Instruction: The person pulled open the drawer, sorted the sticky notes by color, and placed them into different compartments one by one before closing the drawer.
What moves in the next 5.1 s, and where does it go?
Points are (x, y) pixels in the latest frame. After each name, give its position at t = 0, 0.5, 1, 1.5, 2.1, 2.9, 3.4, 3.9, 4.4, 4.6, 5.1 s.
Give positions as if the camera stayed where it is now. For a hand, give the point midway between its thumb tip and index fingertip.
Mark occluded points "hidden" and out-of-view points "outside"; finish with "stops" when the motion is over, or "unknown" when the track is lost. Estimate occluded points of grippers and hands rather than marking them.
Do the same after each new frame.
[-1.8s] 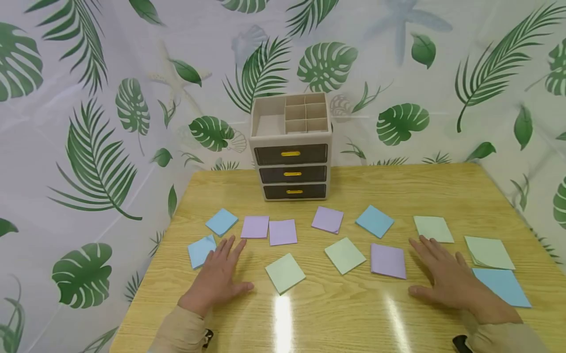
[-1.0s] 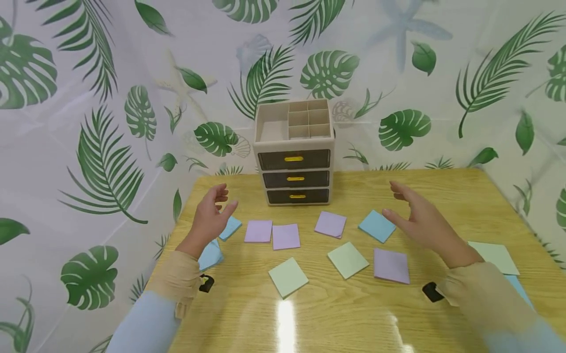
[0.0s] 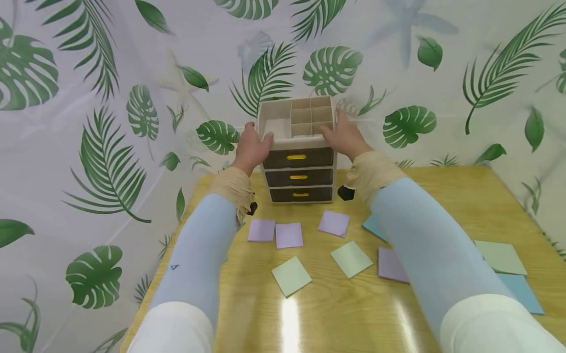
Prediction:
translucent gray drawer with yellow handle: (297, 157) (297, 157) (297, 157) (297, 157) (296, 157) (297, 158) (297, 159) (296, 162) (295, 166) (295, 169) (297, 173)
left hand: (273, 131) (271, 140) (271, 135) (285, 157) (299, 160) (301, 160) (300, 162) (300, 167) (298, 174) (299, 176) (301, 184)

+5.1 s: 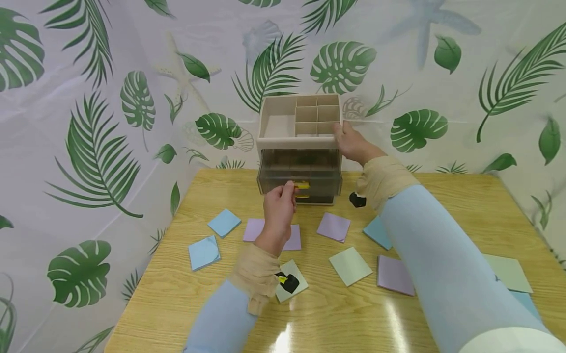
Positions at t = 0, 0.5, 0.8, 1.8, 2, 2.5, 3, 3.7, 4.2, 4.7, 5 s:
purple sticky note pad: (254, 229) (254, 229) (254, 229) (254, 229) (254, 229) (254, 229) (276, 224) (277, 226) (275, 223) (272, 196) (263, 183)
left hand: (304, 186) (302, 190) (302, 192) (293, 208) (276, 217) (266, 227) (266, 228) (265, 225) (259, 215) (246, 197) (239, 186)

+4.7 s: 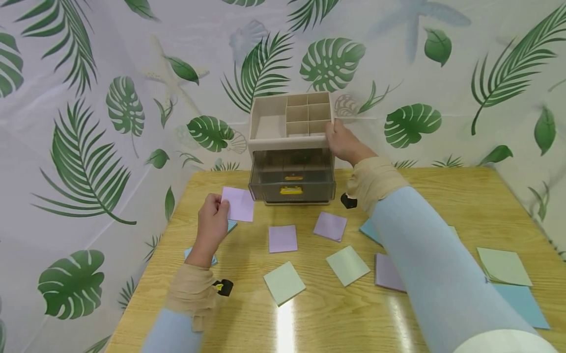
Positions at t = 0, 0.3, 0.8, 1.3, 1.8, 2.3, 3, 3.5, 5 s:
purple sticky note pad: (238, 204) (230, 190) (233, 178) (255, 168) (275, 164) (284, 164) (307, 157) (311, 161) (313, 177)
left hand: (239, 200) (231, 189) (234, 176) (252, 167) (270, 160) (280, 160) (301, 150) (308, 150) (301, 170)
right hand: (334, 127) (334, 127) (334, 126) (334, 127) (339, 118) (338, 168) (334, 183) stops

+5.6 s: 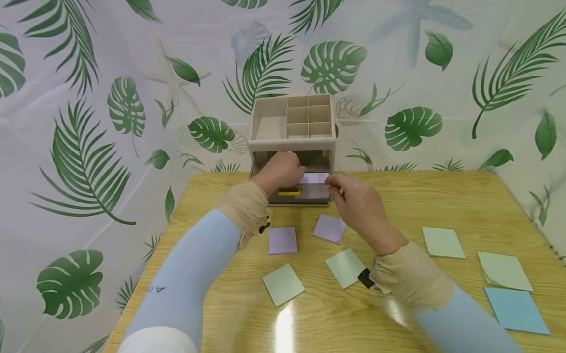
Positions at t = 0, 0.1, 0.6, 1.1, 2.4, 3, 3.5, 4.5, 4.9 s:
purple sticky note pad: (282, 240) (282, 240) (282, 240) (282, 240) (282, 238) (280, 238) (279, 235) (275, 235) (271, 232)
left hand: (305, 173) (306, 172) (304, 177) (295, 231) (287, 234) (286, 233) (285, 231) (281, 224) (278, 222)

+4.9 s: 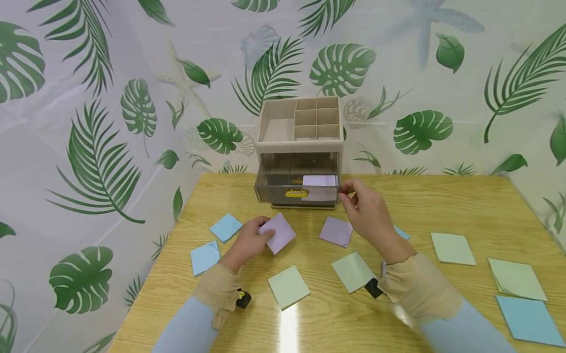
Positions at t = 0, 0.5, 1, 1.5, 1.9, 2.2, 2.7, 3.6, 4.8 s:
purple sticky note pad: (278, 233) (284, 242) (285, 235) (275, 230) (272, 199) (283, 176) (305, 160) (319, 175) (324, 181)
left hand: (285, 223) (289, 227) (285, 225) (277, 208) (271, 182) (280, 161) (299, 148) (314, 167) (317, 179)

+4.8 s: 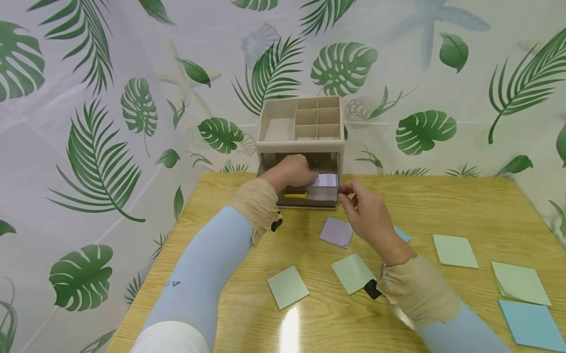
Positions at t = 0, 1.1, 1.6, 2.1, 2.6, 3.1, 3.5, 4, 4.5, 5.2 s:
left hand: (317, 179) (324, 220) (318, 242) (332, 228) (342, 229) (340, 232) (337, 230) (333, 229) stops

